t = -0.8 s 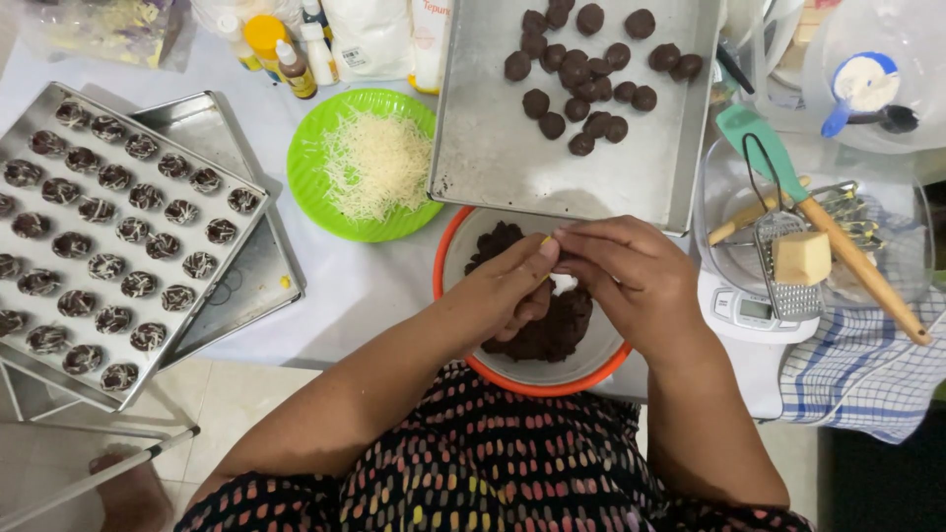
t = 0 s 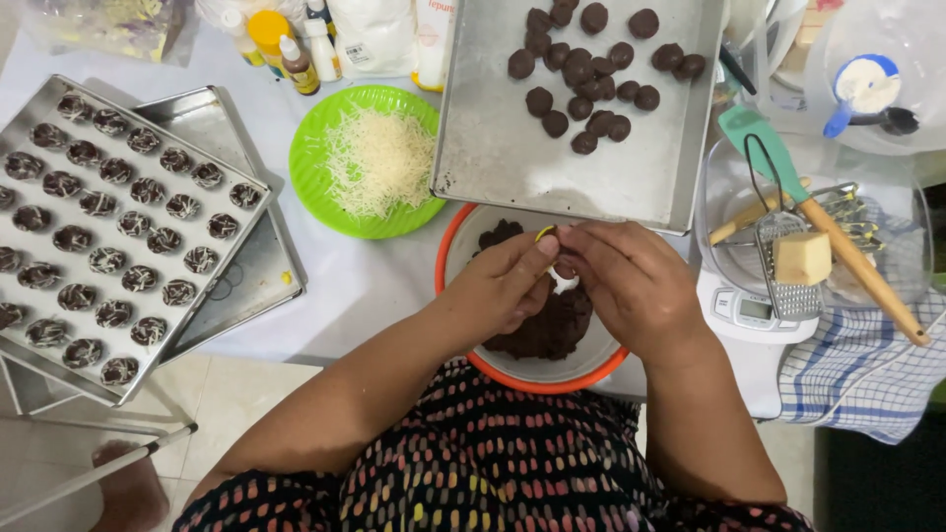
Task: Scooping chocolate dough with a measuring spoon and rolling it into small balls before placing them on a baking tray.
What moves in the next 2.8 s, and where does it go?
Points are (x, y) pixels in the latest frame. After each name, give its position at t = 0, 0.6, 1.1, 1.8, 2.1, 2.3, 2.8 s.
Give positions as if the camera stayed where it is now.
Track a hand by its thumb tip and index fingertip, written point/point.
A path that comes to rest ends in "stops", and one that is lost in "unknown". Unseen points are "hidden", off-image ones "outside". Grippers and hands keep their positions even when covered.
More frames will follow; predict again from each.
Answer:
yellow measuring spoon: (542, 238) (541, 277) (525, 270) (537, 279) stops
left hand: (550, 240)/(575, 260) (557, 242)/(576, 249) (530, 226)/(566, 252) (545, 232)/(561, 279) (541, 232)/(563, 277) (547, 235)/(572, 265) (549, 227)/(558, 288)
right hand: (560, 250)/(558, 233) (559, 255)/(567, 230) (636, 217)/(610, 226) (547, 263)/(567, 223) (543, 262)/(557, 232) (552, 248)/(558, 233) (558, 234)/(562, 237)

